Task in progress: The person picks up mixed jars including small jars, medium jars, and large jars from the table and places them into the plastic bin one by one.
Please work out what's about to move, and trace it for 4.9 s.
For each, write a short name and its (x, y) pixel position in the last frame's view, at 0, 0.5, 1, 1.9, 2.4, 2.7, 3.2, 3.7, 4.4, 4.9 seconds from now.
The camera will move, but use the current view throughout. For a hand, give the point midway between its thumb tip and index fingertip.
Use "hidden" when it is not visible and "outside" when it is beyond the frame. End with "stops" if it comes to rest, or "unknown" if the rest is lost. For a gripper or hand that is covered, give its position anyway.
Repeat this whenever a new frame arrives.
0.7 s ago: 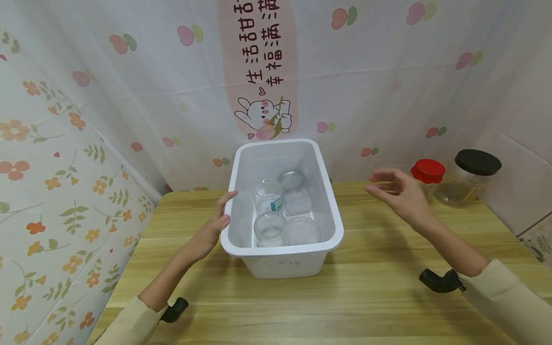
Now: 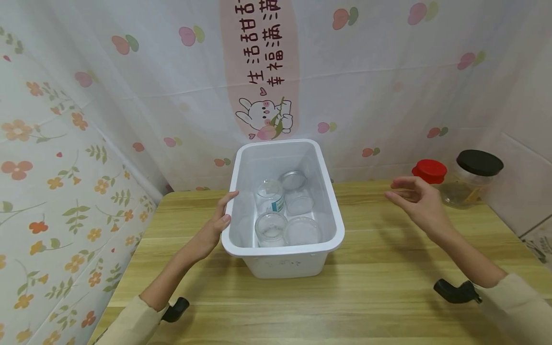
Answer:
right hand: (394, 190) (408, 190) (424, 188) (440, 183) (438, 181) (438, 178) (436, 174) stops

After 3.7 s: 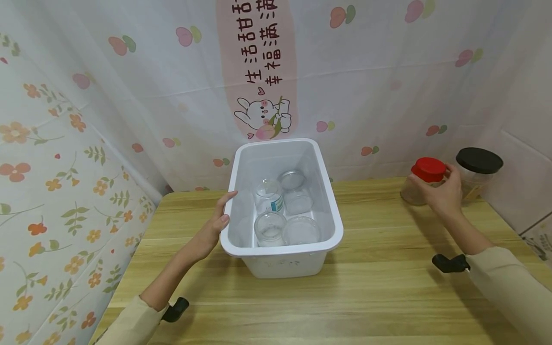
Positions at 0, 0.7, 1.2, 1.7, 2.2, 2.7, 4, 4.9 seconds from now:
clear jar with red lid: (423, 181) (422, 181) (422, 181) (420, 181) (415, 182) (408, 182) (390, 177) (380, 174)
right hand: (435, 169) (437, 171) (438, 170) (435, 169) (430, 170) (425, 172) (406, 166) (395, 161)

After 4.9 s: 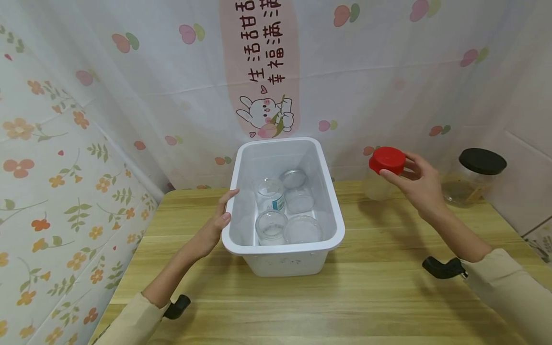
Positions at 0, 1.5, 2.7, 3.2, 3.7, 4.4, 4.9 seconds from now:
clear jar with red lid: (383, 173) (371, 162) (354, 148) (348, 144) (338, 139) (319, 144) (308, 150)
right hand: (397, 161) (384, 149) (365, 135) (359, 130) (344, 128) (322, 138) (306, 148)

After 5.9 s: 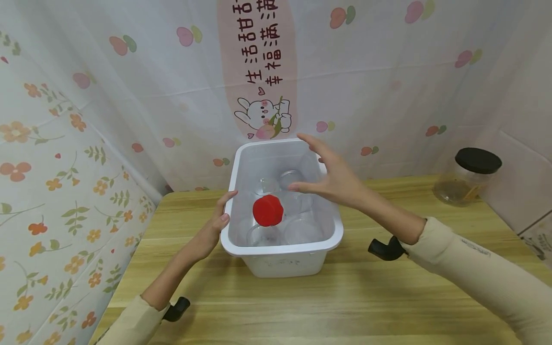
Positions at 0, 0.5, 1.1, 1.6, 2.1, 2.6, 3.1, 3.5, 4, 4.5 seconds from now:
right hand: (296, 161) (321, 163) (346, 169) (368, 172) (381, 176) (393, 180) (406, 182) (415, 185) (431, 187) (455, 183)

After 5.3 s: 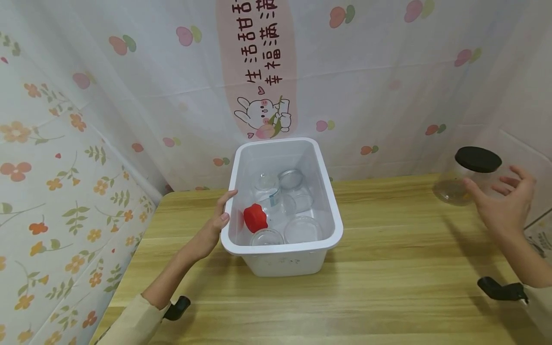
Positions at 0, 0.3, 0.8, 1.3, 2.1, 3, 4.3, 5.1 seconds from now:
large clear jar with black lid: (466, 175) (466, 175) (466, 175) (467, 175) (466, 175) (463, 176) (447, 181) (430, 180)
right hand: (495, 173) (494, 172) (489, 167) (486, 162) (484, 157) (477, 159) (459, 163) (441, 165)

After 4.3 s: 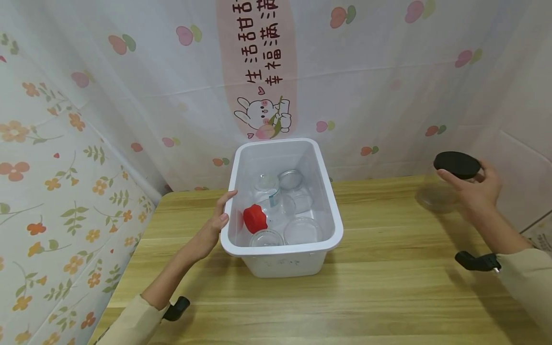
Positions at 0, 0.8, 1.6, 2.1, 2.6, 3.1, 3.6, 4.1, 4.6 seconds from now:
large clear jar with black lid: (448, 182) (430, 181) (413, 181) (403, 182) (396, 182) (389, 179) (385, 174) (383, 170) (381, 164)
right hand: (459, 165) (441, 166) (426, 166) (418, 166) (409, 166) (402, 162) (400, 156) (398, 152) (394, 147)

